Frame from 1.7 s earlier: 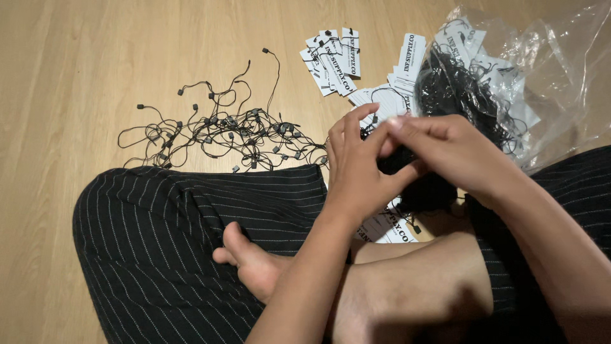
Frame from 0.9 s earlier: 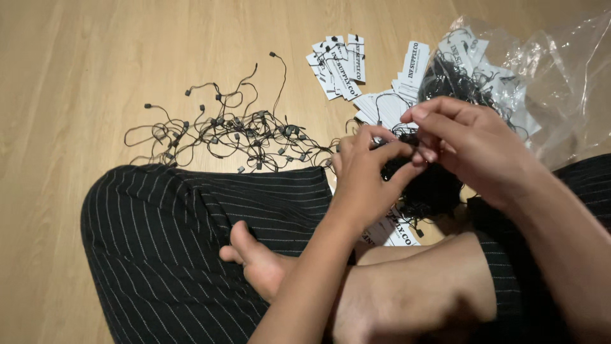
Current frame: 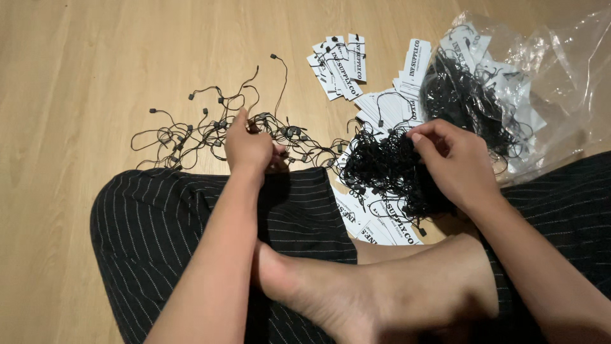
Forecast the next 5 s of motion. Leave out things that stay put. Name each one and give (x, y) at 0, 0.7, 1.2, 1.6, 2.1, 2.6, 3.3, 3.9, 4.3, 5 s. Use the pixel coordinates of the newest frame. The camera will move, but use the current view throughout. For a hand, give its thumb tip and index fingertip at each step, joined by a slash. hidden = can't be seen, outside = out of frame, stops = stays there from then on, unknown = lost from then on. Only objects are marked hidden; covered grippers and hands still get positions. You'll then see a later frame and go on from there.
tangled bundle of black tag strings: (393, 170) (399, 174) (406, 177) (402, 175) (411, 175) (412, 177) (418, 172) (416, 174) (410, 172) (397, 171)
black tag string: hidden hidden hidden hidden (409, 128) (409, 136) (443, 105) (420, 113) (368, 106) (270, 122)
left hand: (262, 141)/(243, 111) (368, 146)/(358, 137) (396, 120)/(402, 124) (398, 125)/(396, 125) (409, 119)/(411, 117) (401, 130)/(398, 143) (380, 137)/(384, 145) (375, 117)/(380, 126) (298, 101)/(316, 100) (264, 104)/(273, 113)
right hand: (417, 138)/(412, 135) (401, 154)/(399, 135) (399, 162)/(401, 136) (401, 153)/(398, 144) (412, 134)/(412, 126) (418, 153)/(417, 139) (523, 52)/(525, 62) (494, 81)/(493, 82) (447, 126)/(448, 120) (398, 159)/(398, 148)

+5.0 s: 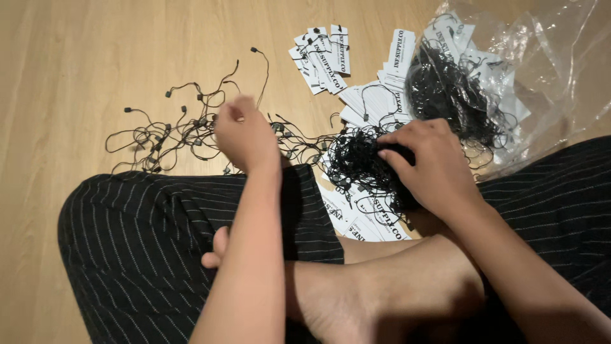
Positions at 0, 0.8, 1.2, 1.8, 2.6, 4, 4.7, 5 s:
tangled bundle of black tag strings: (382, 166) (384, 172) (385, 170) (389, 168) (399, 168) stops
black tag string: hidden hidden hidden (381, 126) (411, 110) (401, 119) stops
left hand: (243, 100)/(253, 109) (387, 153)/(383, 137) (376, 138)/(375, 139) (375, 128)/(376, 131) (375, 124)/(375, 131) (381, 157)/(386, 146) (404, 150)/(378, 147) (370, 152)/(371, 142)
right hand: (383, 154)/(383, 143) (386, 139)/(389, 137) (381, 131)/(384, 138) (387, 127)/(388, 124) (452, 97)/(442, 87) (410, 115)/(414, 133) (417, 112)/(419, 124) (420, 111)/(421, 121)

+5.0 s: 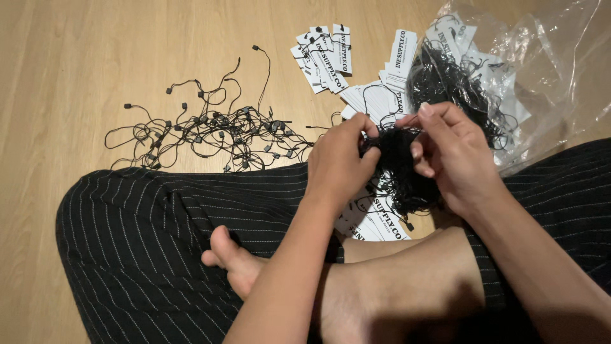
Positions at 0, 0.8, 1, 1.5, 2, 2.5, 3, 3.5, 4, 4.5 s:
tangled bundle of black tag strings: (401, 170) (395, 160) (400, 167) (398, 165) (376, 160) (374, 153) (377, 152) (378, 153) (374, 150) (381, 151)
black tag string: (399, 117) (407, 117) (394, 115) (395, 113) (259, 95) (262, 127) hidden hidden hidden hidden
left hand: (370, 151)/(371, 141) (352, 108)/(350, 125) (418, 139)/(387, 92) (363, 97)/(383, 109) (216, 53)/(190, 39) (224, 115)/(226, 113) (322, 112)/(312, 96) (352, 152)/(355, 153) (365, 167)/(362, 156) (358, 129)/(356, 138)
right hand: (421, 110)/(422, 120) (445, 105)/(438, 119) (415, 108)/(410, 120) (418, 107)/(412, 116) (382, 142)/(380, 126) (370, 172)/(366, 152) (363, 180)/(365, 168) (370, 182)/(368, 169) (371, 147)/(375, 149) (400, 118)/(394, 116)

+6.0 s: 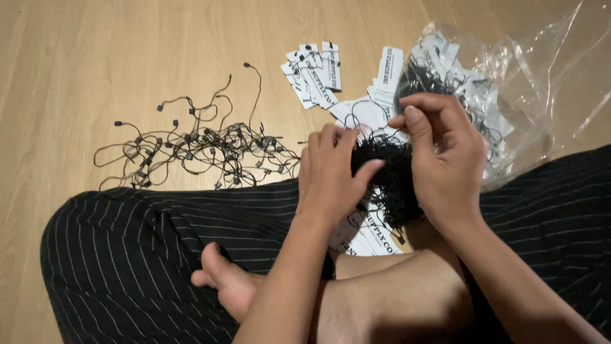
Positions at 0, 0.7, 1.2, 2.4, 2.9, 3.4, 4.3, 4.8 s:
tangled bundle of black tag strings: (387, 177) (381, 184) (383, 185) (365, 172) (374, 167) (376, 166) (379, 170) (369, 168)
black tag string: (384, 115) (371, 146) (379, 136) (295, 121) (200, 128) hidden hidden hidden
left hand: (380, 160)/(361, 130) (372, 139)/(363, 145) (378, 159)/(379, 140) (261, 109)/(281, 101) (206, 114)/(205, 111) (279, 158)/(286, 162) (363, 140)/(364, 136) (233, 116)/(217, 100)
right hand: (411, 108)/(402, 106) (368, 158)/(375, 154) (372, 146)/(369, 151) (364, 158)/(361, 145) (353, 187)/(349, 169) (359, 184)/(357, 173) (346, 171)/(356, 123) (357, 160)/(353, 151)

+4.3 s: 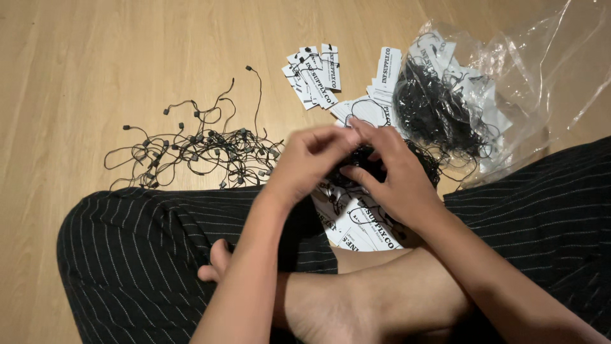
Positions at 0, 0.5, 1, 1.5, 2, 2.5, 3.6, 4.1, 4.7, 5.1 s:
tangled bundle of black tag strings: (377, 167) (368, 166) (376, 166) (389, 156) (400, 149) (412, 157) (403, 155) stops
black tag string: hidden hidden hidden hidden hidden (319, 136) (272, 63) (253, 127) hidden hidden
black tag string: hidden hidden hidden hidden hidden hidden (328, 147) (317, 153) (300, 140) (242, 128)
left hand: (360, 138)/(361, 134) (236, 119)/(220, 104) (257, 156)/(244, 135) (256, 157)/(251, 158) (295, 159)/(287, 161) (322, 137)/(324, 124) (247, 61)/(249, 46) (301, 167)/(309, 163) (277, 156)/(277, 131) (266, 122)/(266, 144)
right hand: (345, 169)/(353, 122) (355, 158)/(352, 150) (340, 189)/(325, 169) (379, 163)/(392, 139) (378, 158)/(392, 128) (336, 162)/(350, 114) (336, 144)/(328, 148) (339, 162)/(332, 154) (319, 147)/(316, 167) (298, 132)/(292, 146)

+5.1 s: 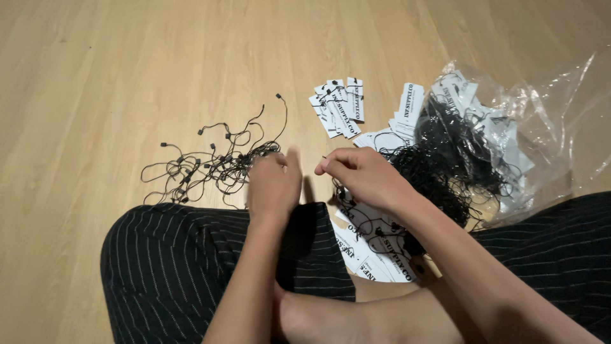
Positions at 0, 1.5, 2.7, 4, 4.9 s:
black tag string: hidden (302, 143) (302, 143) (296, 152) (280, 149)
left hand: (295, 149)/(292, 168) (297, 200)/(301, 189) (252, 98)/(262, 97) (215, 153)/(228, 136) (254, 154)/(257, 148)
right hand: (326, 162)/(319, 174) (308, 195)/(295, 181) (237, 148)/(246, 114) (291, 115)/(294, 125) (293, 142)/(287, 148)

